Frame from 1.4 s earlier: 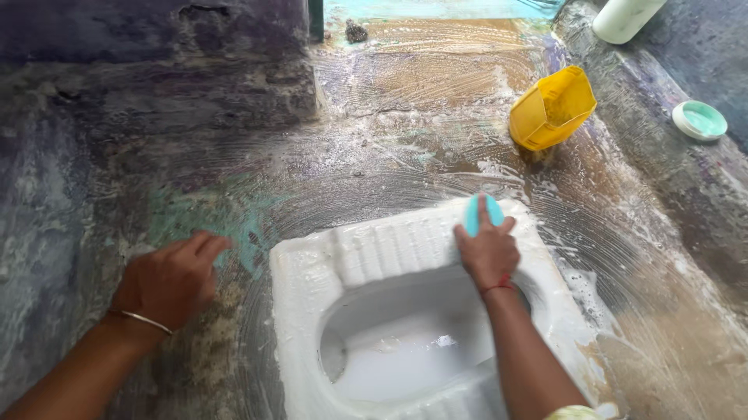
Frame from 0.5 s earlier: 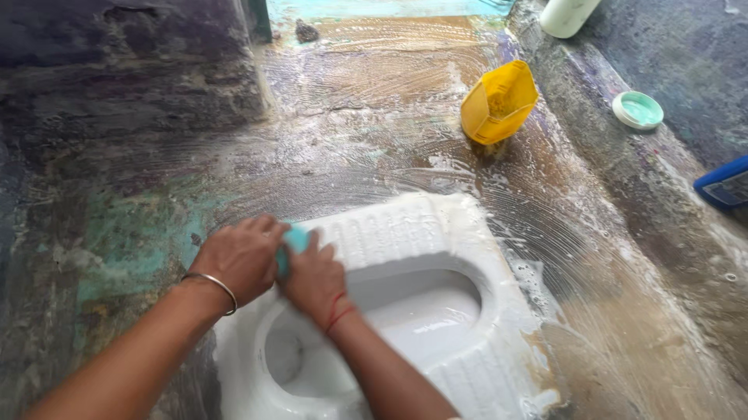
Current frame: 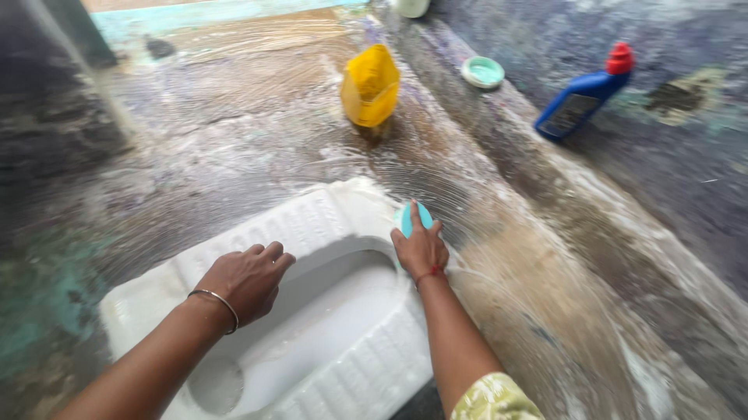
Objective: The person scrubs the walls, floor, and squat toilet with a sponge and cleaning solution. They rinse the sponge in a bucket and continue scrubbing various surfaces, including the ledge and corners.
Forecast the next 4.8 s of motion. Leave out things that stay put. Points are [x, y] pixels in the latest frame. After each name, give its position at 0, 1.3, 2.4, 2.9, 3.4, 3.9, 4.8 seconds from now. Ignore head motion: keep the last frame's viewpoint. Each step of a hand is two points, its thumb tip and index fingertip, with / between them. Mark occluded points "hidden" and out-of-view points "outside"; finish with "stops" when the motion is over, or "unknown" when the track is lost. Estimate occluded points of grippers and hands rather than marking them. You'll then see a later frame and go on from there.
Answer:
turquoise scrub brush: [414, 220] [496, 314] [320, 414] outside [397, 305] [409, 285] [402, 260]
left hand: [268, 279]/[281, 264] [361, 271]/[365, 271] [338, 255]/[340, 256] [314, 239]/[317, 236] [306, 238]/[309, 235] [305, 244]/[313, 239] [306, 235]/[318, 224]
right hand: [392, 231]/[416, 201] [464, 329]/[496, 299] [330, 418]/[350, 362] outside/[303, 364] [379, 326]/[396, 282] [393, 308]/[406, 265] [388, 278]/[415, 243]

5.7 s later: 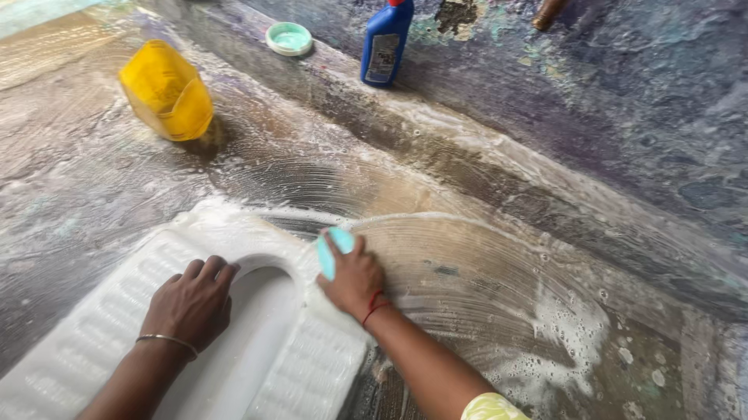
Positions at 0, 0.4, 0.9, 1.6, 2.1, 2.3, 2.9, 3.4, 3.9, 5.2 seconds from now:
turquoise scrub brush: [335, 251] [522, 280] [332, 206] [555, 282] [302, 231] [197, 301] [100, 400] [102, 320] [153, 228] outside
left hand: [219, 293]/[228, 271] [230, 283]/[239, 261] [213, 287]/[223, 248] [173, 263]/[181, 257] outside/[16, 278] outside outside outside outside outside
right hand: [325, 278]/[334, 231] [508, 276]/[539, 251] [320, 227]/[339, 188] [530, 267]/[579, 268] [282, 259]/[309, 219] [173, 337]/[196, 281] outside/[87, 374] [86, 352]/[122, 289] [121, 272]/[138, 225] outside/[2, 387]

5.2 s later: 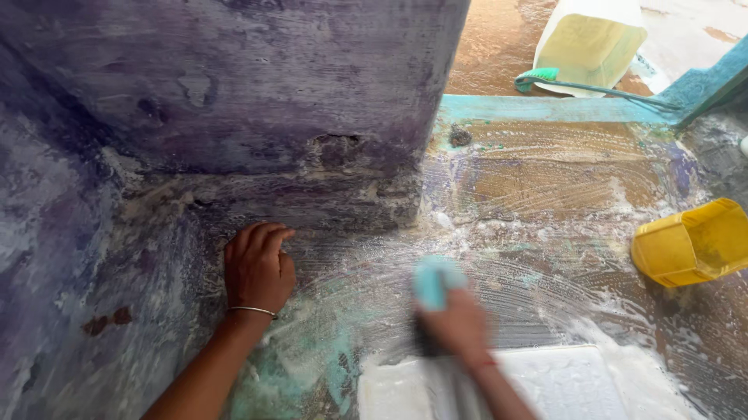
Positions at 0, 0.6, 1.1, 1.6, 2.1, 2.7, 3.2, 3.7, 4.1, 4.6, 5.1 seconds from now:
turquoise scrub brush: [437, 283] [307, 273] [520, 277] [240, 281] [245, 369] [258, 359] [253, 414] [270, 342] [277, 235] [287, 255] [295, 325]
left hand: [280, 249]/[287, 229] [221, 242]/[228, 178] [233, 241]/[222, 195] [234, 234]/[260, 197] [243, 223]/[261, 173] [269, 239]/[259, 166] [248, 210]/[259, 157] [288, 202]/[268, 145] [299, 203]/[283, 148] [302, 191]/[285, 139] [291, 190]/[273, 141]
right hand: [415, 315]/[437, 292] [288, 295]/[317, 250] [476, 277]/[520, 251] [226, 308]/[245, 267] [256, 384]/[247, 329] [263, 402]/[257, 348] outside/[238, 370] [266, 370]/[254, 309] [258, 256]/[280, 224] [268, 280]/[285, 243] [282, 341]/[289, 291]

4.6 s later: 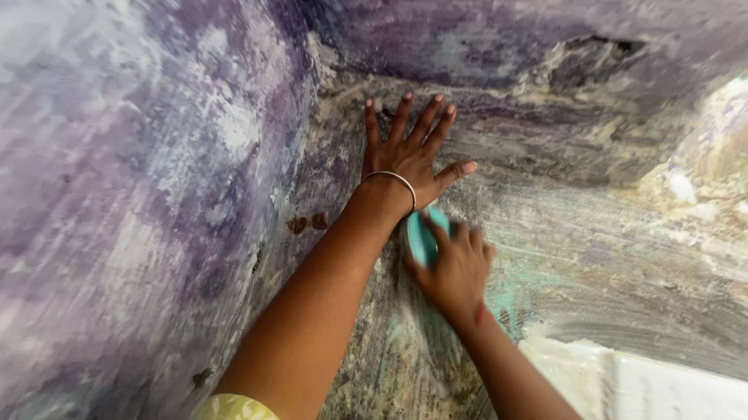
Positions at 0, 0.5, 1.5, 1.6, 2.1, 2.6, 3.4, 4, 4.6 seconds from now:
turquoise scrub brush: [428, 237] [440, 314] [442, 264] [503, 320] [441, 263] [567, 307] outside outside outside
left hand: [470, 166]/[450, 108] [457, 164]/[437, 109] [437, 180]/[419, 127] [438, 184]/[421, 128] [429, 201]/[412, 148] [432, 217]/[406, 157] outside outside outside
right hand: [405, 261]/[425, 223] [423, 329]/[436, 276] [428, 283]/[434, 240] [474, 332]/[485, 285] [438, 290]/[445, 255] [543, 320]/[575, 294] outside outside outside

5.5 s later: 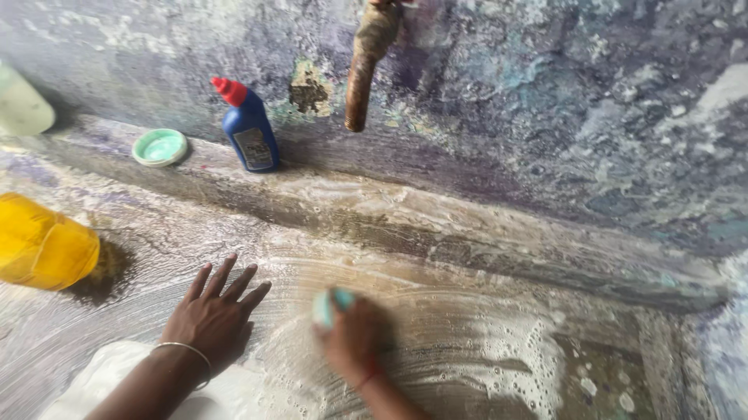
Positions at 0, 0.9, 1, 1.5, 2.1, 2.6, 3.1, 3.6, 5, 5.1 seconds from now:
turquoise scrub brush: [333, 308] [459, 264] [449, 242] [379, 196] [170, 138] [370, 185] [221, 154] [368, 188] [453, 214] [491, 222]
blue cleaner bottle with red cap: [250, 131] [250, 131] [250, 131] [214, 113] [98, 110] [150, 116] [137, 131] [197, 114] [202, 119] [202, 119]
left hand: [247, 321]/[268, 281] [269, 183]/[259, 190] [266, 181]/[231, 187] [240, 135]/[194, 122] [139, 135]/[94, 139] [171, 125]/[144, 138] [161, 144]/[135, 149] [210, 132]/[182, 133] [289, 193]/[295, 170] [262, 197]/[269, 174]
right hand: [320, 336]/[331, 303] [456, 300]/[459, 223] [455, 280]/[444, 207] [374, 218]/[369, 175] [172, 164]/[166, 126] [368, 209]/[349, 172] [235, 181]/[218, 142] [357, 214]/[353, 171] [425, 224]/[454, 195] [459, 226]/[494, 199]

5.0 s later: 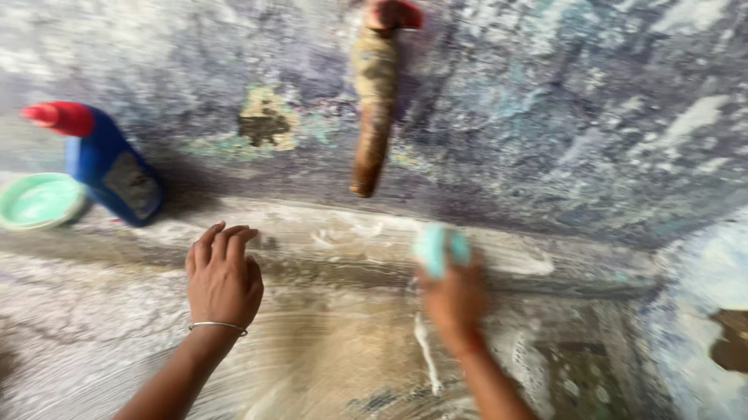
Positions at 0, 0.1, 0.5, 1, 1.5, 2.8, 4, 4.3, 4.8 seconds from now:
turquoise scrub brush: [442, 251] [482, 254] [253, 260] [332, 307] [232, 325] outside [95, 340] outside outside
left hand: [248, 261]/[251, 232] [213, 274]/[216, 242] [95, 327]/[86, 291] [71, 351]/[39, 323] [28, 375]/outside outside outside outside outside
right hand: [412, 265]/[439, 229] [448, 261]/[480, 228] [243, 286]/[240, 237] [347, 336]/[313, 311] [235, 355]/[207, 318] outside [103, 365]/[48, 328] outside outside

